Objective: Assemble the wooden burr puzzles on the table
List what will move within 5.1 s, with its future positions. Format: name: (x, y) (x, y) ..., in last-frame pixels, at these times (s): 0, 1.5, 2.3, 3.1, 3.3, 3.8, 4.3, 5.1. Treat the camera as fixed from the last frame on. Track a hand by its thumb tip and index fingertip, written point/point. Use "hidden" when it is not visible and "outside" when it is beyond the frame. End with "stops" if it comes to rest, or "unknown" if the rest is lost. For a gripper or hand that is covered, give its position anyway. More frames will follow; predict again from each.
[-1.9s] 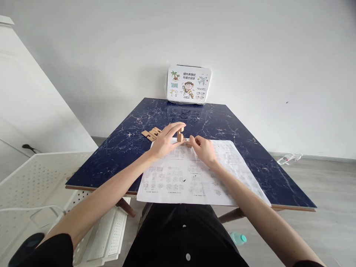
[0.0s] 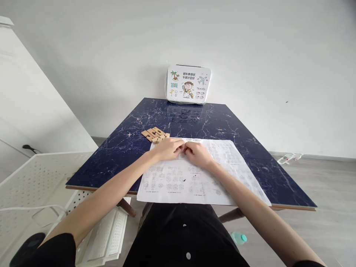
flat slotted wooden puzzle piece: (160, 132) (160, 132) hidden hidden hidden (155, 132) (153, 129) (151, 129)
left hand: (179, 148)/(181, 152) (181, 149)/(180, 154) (159, 124)/(160, 125) (157, 133)/(160, 129) (158, 133)/(162, 131) (156, 133)/(151, 132) (153, 130)/(148, 130) (152, 128)/(144, 131)

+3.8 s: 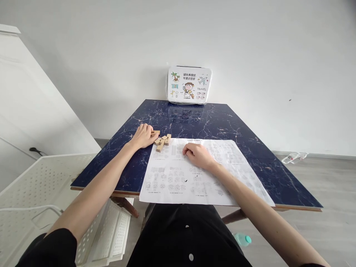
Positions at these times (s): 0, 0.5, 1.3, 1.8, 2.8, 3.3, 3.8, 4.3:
flat slotted wooden puzzle piece: (156, 133) (154, 130) (153, 130) (149, 131) (192, 144) (191, 142) (196, 136) (198, 134)
flat slotted wooden puzzle piece: hidden hidden hidden (150, 123) (190, 135) (184, 131) (187, 136) (189, 139)
left hand: (157, 134)/(153, 133) (154, 131)/(150, 131) (154, 129)/(146, 132) (149, 122)/(143, 126) (198, 135)/(194, 144) (189, 129)/(186, 137) (187, 140)/(185, 141) (190, 141)/(188, 144)
right hand: (190, 152)/(185, 156) (190, 152)/(185, 156) (190, 152)/(185, 156) (190, 152)/(185, 156) (195, 132)/(199, 136) (194, 133)/(194, 138) (195, 133)/(194, 135) (200, 129)/(196, 134)

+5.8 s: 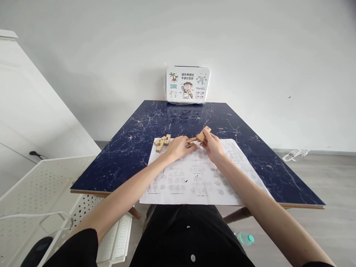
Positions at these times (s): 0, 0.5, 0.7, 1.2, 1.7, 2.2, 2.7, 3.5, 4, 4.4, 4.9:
flat slotted wooden puzzle piece: (202, 135) (204, 135) (205, 134) (202, 135) (199, 135) (198, 137) (197, 136) (196, 135) (194, 141) stops
flat slotted wooden puzzle piece: (191, 139) (192, 140) (191, 137) (187, 132) (186, 132) (185, 131) stops
flat slotted wooden puzzle piece: (190, 145) (189, 145) (190, 142) (190, 134) (190, 134) (190, 134) (190, 133) (188, 129) (189, 130) stops
left hand: (197, 147)/(188, 147) (194, 145)/(187, 147) (194, 139)/(185, 143) (190, 136)/(187, 139) (191, 134)/(185, 139) (192, 133)/(187, 140) (191, 132)/(188, 139) (189, 128)/(186, 137) (190, 129)/(186, 138) (190, 129)/(186, 139) (193, 132)/(187, 141)
right hand: (202, 128)/(201, 135) (202, 128)/(202, 136) (203, 128)/(203, 135) (200, 129)/(201, 137) (196, 130)/(197, 139) (195, 130)/(196, 138) (194, 131)/(195, 140) (194, 133)/(195, 142) (192, 140)/(199, 149) (193, 141)/(197, 147) (194, 142)/(196, 146)

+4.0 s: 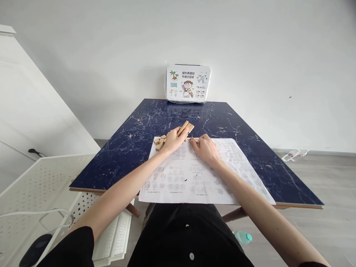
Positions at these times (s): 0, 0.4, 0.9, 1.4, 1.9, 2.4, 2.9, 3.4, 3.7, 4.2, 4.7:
flat slotted wooden puzzle piece: (194, 140) (192, 139) (193, 140) (191, 141) (191, 141) (192, 140) (195, 137) (204, 129) (204, 128) (203, 130) (202, 129)
flat slotted wooden puzzle piece: (189, 129) (190, 129) (191, 130) (188, 130) (188, 127) (189, 131) (190, 132) (190, 146) stops
right hand: (192, 140)/(199, 149) (193, 140)/(196, 147) (194, 141)/(195, 145) (193, 141)/(196, 145) (193, 141)/(196, 145) (193, 139)/(197, 145) (198, 135)/(202, 141) (204, 126)/(204, 134) (203, 127)/(201, 131) stops

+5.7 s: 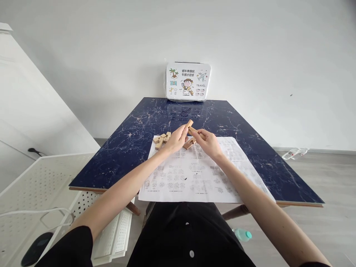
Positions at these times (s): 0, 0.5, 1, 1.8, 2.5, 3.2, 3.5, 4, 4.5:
flat slotted wooden puzzle piece: (193, 131) (193, 135) (193, 137) (189, 134) (185, 129) stops
flat slotted wooden puzzle piece: (189, 125) (190, 126) (193, 129) (198, 132) (194, 127) (194, 128) (194, 128) (179, 122) (180, 123)
left hand: (189, 128)/(193, 125) (190, 130)/(195, 125) (191, 128)/(199, 129) (198, 132)/(208, 131) (192, 125)/(202, 126) (193, 127)/(202, 134) (193, 127)/(201, 130) (178, 118)/(187, 119) (178, 119)/(187, 121)
right hand: (192, 131)/(194, 139) (190, 132)/(193, 141) (189, 134)/(192, 140) (197, 129)/(200, 138) (192, 131)/(191, 137) (191, 132)/(192, 139) (192, 131)/(192, 139) (186, 141)/(187, 138) (182, 150)/(185, 142)

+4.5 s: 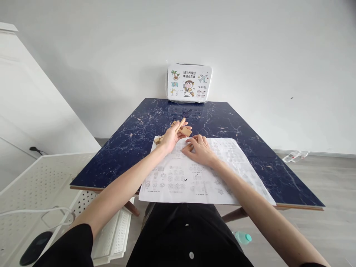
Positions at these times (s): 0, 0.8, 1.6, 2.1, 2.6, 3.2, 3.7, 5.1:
flat slotted wooden puzzle piece: (185, 131) (192, 142) (193, 144) (191, 139) (189, 138) (191, 146) (189, 149) (196, 144)
flat slotted wooden puzzle piece: (181, 124) (188, 132) (188, 133) (189, 130) (188, 129) (189, 137) (186, 142) (190, 135)
flat slotted wooden puzzle piece: (189, 148) (200, 129) (199, 132) (209, 130) (206, 126) (199, 134) (195, 137) (194, 136)
left hand: (179, 120)/(188, 122) (195, 130)/(197, 138) (196, 130)/(201, 139) (190, 124)/(196, 130) (188, 124)/(194, 130) (195, 130)/(199, 137) (193, 132)/(196, 144) (195, 128)/(193, 133)
right hand: (183, 150)/(185, 143) (206, 123)/(196, 127) (205, 124)/(197, 131) (207, 124)/(203, 131) (206, 124)/(201, 131) (201, 128)/(195, 132) (198, 133)/(195, 137) unknown

